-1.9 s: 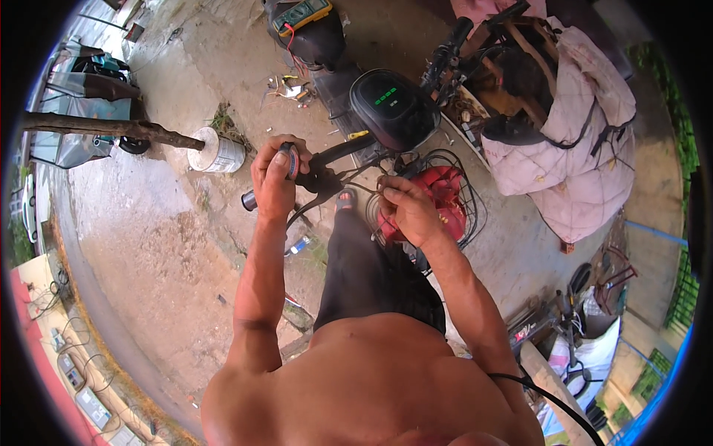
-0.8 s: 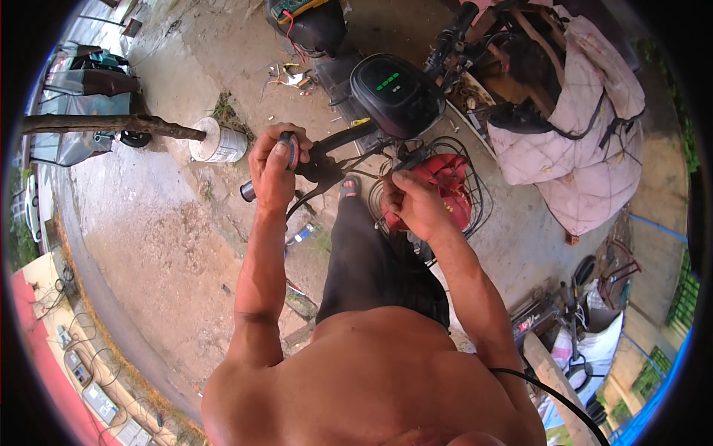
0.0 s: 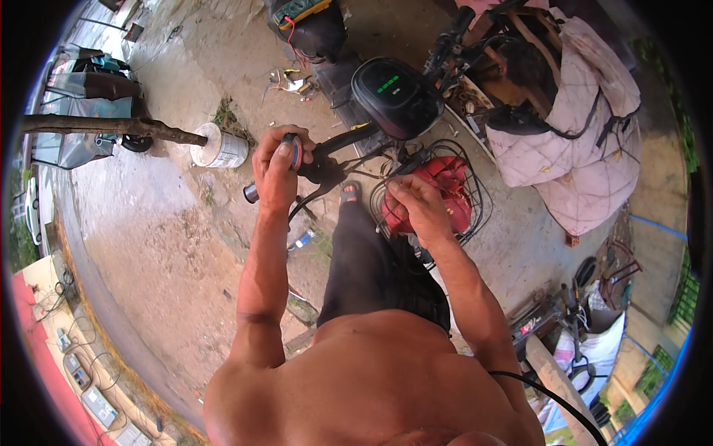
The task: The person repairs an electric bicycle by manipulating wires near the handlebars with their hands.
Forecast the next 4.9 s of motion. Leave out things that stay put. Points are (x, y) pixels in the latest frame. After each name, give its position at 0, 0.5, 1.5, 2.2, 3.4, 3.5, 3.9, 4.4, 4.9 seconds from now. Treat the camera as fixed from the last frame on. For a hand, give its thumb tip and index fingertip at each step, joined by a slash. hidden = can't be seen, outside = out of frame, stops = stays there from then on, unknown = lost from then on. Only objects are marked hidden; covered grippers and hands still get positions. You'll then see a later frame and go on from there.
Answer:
thin black electrical wires: (380, 178) (377, 171) (384, 169) (379, 167) (381, 171) (381, 173) (378, 172) (372, 163) (372, 158)
left hand: (284, 146)/(301, 133) (306, 150)/(313, 145) (374, 174)/(374, 169) (364, 167)/(365, 161) (374, 168)/(380, 162) (374, 173)/(380, 166) (372, 171)/(378, 165) (367, 159)/(369, 155) (367, 169)/(357, 165)
right hand: (392, 188)/(388, 187) (388, 177)/(388, 173) (385, 181)/(386, 178) (381, 183)/(384, 180) (381, 157)/(377, 153) (380, 155)/(376, 154) (376, 159)/(369, 159) (369, 169)/(365, 165) (366, 174)/(367, 169)

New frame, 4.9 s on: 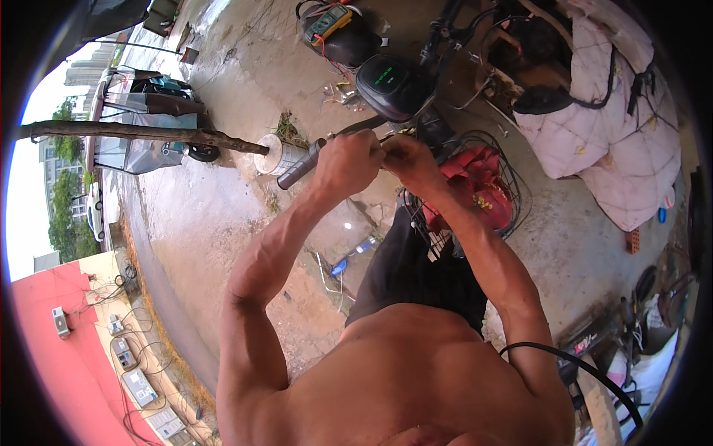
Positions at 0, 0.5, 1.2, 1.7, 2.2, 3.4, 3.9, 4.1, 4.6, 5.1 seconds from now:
thin black electrical wires: (383, 145) (383, 160) (384, 165) stops
left hand: (377, 154)/(369, 151) (378, 160)/(379, 165) (380, 168)/(385, 169) (386, 171)/(388, 169) (384, 169)/(390, 176) (387, 171)/(387, 176) (387, 178)/(376, 163) (385, 171)/(383, 166) (381, 167)/(393, 183) (388, 174)/(385, 170)
right hand: (380, 160)/(382, 156) (384, 162)/(381, 159) (390, 163)/(389, 158) (393, 163)/(393, 159) (397, 165)/(394, 160) stops

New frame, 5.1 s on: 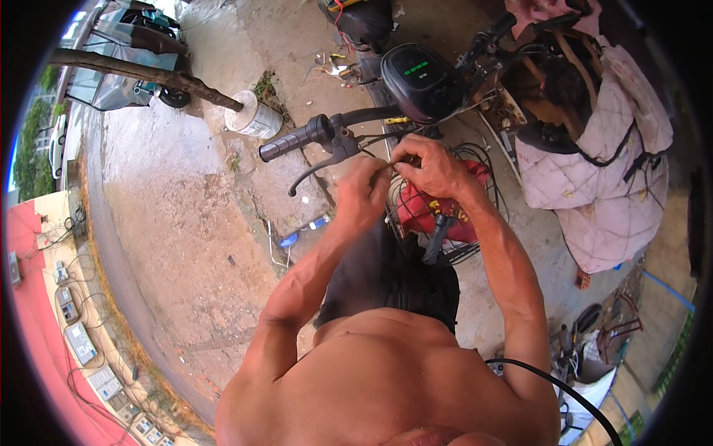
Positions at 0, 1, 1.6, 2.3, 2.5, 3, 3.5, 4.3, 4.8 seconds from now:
thin black electrical wires: (390, 165) (410, 160) (392, 159) (388, 158) (389, 157) (390, 155) (393, 158) (394, 161) (399, 169)
left hand: (387, 171)/(385, 167) (405, 168)/(402, 173) (382, 165)/(386, 157) (381, 158)/(385, 159) (381, 159)/(384, 161) (382, 162)/(385, 161) (384, 161)/(387, 163) (385, 160)/(386, 160) (393, 173)/(394, 163)
right hand: (400, 166)/(398, 159) (413, 166)/(404, 162) (396, 168)/(394, 163) (389, 176)/(389, 159) (390, 170)/(389, 165) (391, 164)/(393, 164) (392, 174)/(399, 171) (395, 179)/(398, 173) (406, 178)/(401, 170)

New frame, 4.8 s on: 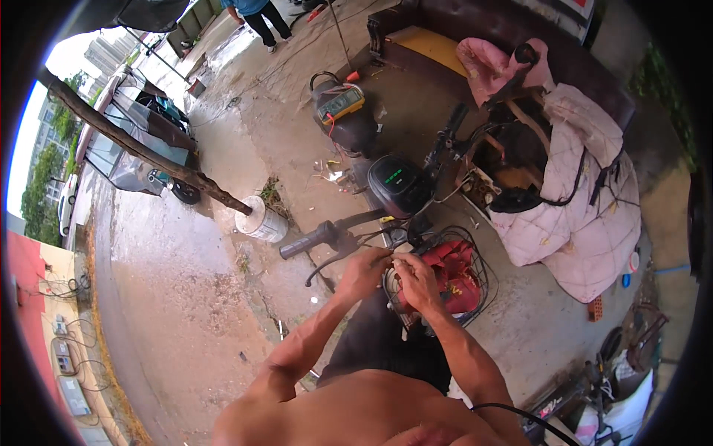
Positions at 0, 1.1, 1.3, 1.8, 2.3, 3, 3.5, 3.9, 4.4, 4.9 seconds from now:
roll of black electrical tape: (326, 232) (326, 232) (326, 232) (326, 232) (326, 232) (326, 232) (293, 217) (301, 210) (312, 205) hidden
left hand: (388, 261)/(388, 252) (392, 254)/(387, 251) (390, 255)/(387, 254) (389, 261)/(388, 249) (384, 264)/(386, 250) (389, 268)/(387, 241) (270, 190)/(290, 180) (283, 186)/(301, 184) (302, 182)/(313, 182) (315, 188)/(319, 184)
right hand: (398, 262)/(394, 257) (401, 253)/(399, 254) (399, 256)/(397, 255) (392, 249)/(388, 250) (394, 249)/(390, 250) (392, 249)/(393, 252) stops

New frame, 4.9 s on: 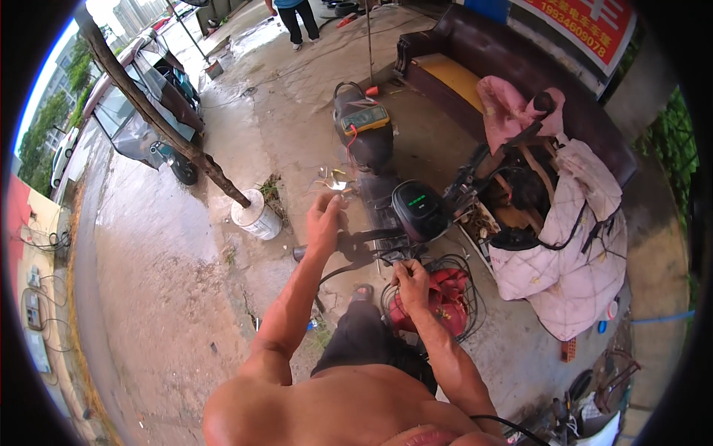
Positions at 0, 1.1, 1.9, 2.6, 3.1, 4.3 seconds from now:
black electric bicycle: (397, 216) (381, 206) (389, 205) (401, 198) stops
left hand: (337, 198)/(340, 194) (354, 211)/(356, 206) (349, 213)/(351, 204) (348, 208)/(350, 201) stops

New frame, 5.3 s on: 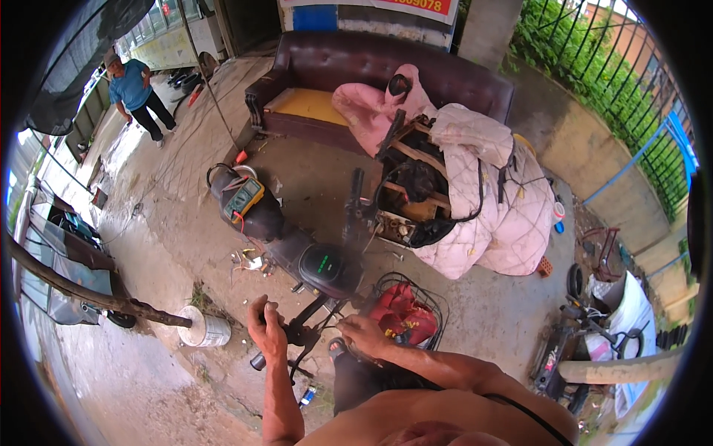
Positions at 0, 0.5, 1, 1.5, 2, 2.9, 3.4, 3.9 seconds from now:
roll of black electrical tape: hidden hidden hidden hidden (267, 325) (299, 331) (305, 333) (306, 336)
black electric bicycle: (315, 265) (313, 267) (311, 268) (313, 271) (306, 292) (284, 303) stops
left hand: (269, 306)/(266, 299) (270, 304)/(267, 298) (271, 304)/(269, 297) (262, 305)/(259, 298) (233, 321)/(256, 292) (289, 349)/(284, 330) (302, 350)/(303, 342) (302, 353)/(297, 332)
right hand: (341, 326)/(340, 330) (341, 324)/(340, 330) (343, 325)/(339, 327) (335, 328)/(340, 334) (349, 320)/(349, 323) (306, 346)/(308, 339) (312, 348)/(309, 343) (320, 322)/(314, 334)

